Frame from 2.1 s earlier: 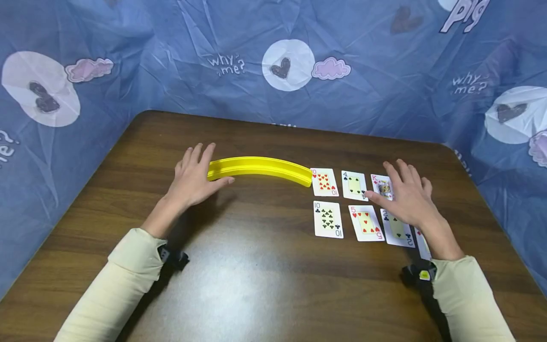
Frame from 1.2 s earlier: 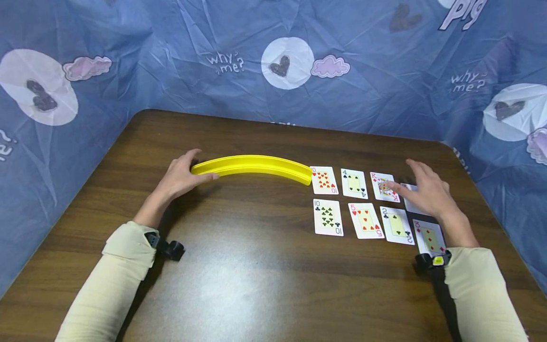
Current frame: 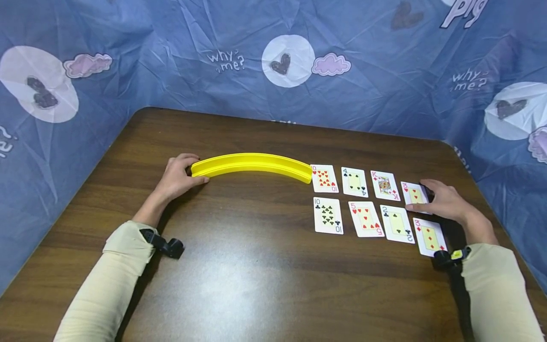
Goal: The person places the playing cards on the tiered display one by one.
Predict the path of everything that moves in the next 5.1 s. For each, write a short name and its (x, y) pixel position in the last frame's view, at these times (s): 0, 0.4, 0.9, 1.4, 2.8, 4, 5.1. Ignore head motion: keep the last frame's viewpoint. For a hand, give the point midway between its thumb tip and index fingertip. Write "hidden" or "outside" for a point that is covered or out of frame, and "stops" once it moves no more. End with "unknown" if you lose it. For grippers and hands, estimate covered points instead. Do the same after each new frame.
three of hearts playing card: (416, 197) (417, 197) (414, 196) (415, 196) (421, 198) (420, 181) (361, 143)
right hand: (405, 192) (405, 194) (405, 193) (404, 194) (410, 194) (418, 176) (362, 140)

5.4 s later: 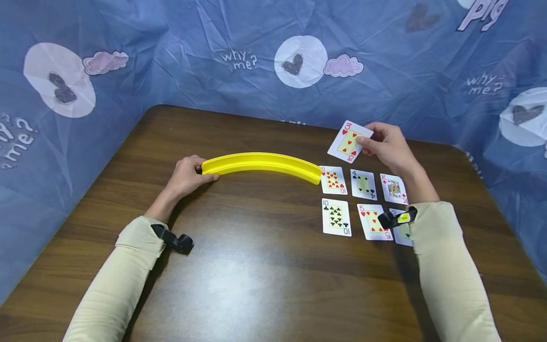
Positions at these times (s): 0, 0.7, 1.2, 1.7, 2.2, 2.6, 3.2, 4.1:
three of hearts playing card: (350, 143) (310, 133) (281, 128) (253, 127) (231, 135) (225, 139) (222, 144) (221, 148)
right hand: (351, 139) (313, 130) (284, 126) (256, 124) (234, 131) (228, 133) (223, 137) (222, 142)

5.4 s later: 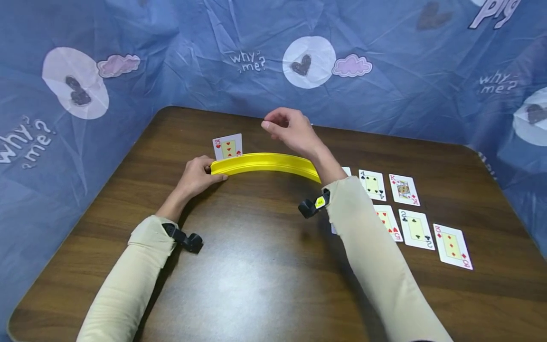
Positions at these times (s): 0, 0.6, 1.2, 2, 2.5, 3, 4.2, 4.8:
right hand: (262, 127) (305, 132) (347, 141) (403, 164) (424, 183) (435, 205) (438, 237) (439, 236)

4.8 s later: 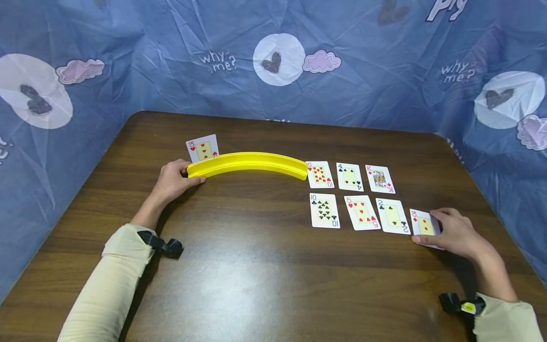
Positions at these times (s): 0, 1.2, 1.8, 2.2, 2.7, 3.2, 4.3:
three of diamonds playing card: (426, 227) (427, 229) (425, 226) (427, 227) (430, 227) (435, 221) (414, 180)
right hand: (414, 222) (412, 221) (411, 221) (411, 221) (415, 221) (429, 211) (412, 173)

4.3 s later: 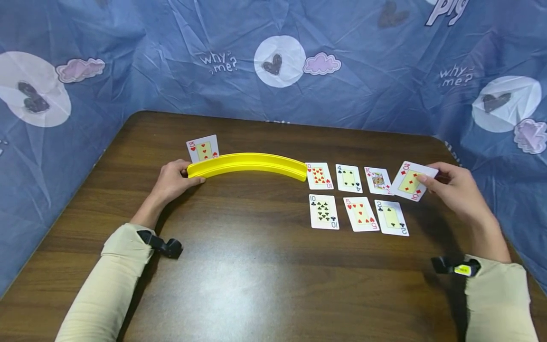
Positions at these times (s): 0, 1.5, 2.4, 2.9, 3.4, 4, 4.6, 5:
three of diamonds playing card: (413, 181) (327, 144) (286, 137) (257, 138) (229, 144) (212, 152) (209, 160) (208, 163)
right hand: (410, 175) (328, 138) (287, 132) (258, 133) (232, 139) (215, 146) (210, 153) (209, 156)

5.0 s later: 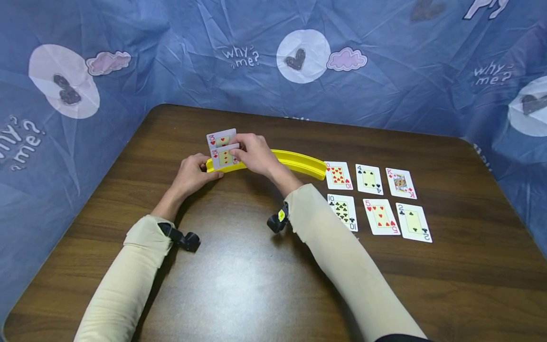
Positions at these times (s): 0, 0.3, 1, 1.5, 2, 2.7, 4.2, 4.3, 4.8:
right hand: (229, 152) (228, 153) (230, 146) (244, 135) (282, 128) (332, 127) (389, 150) (390, 153) (391, 166)

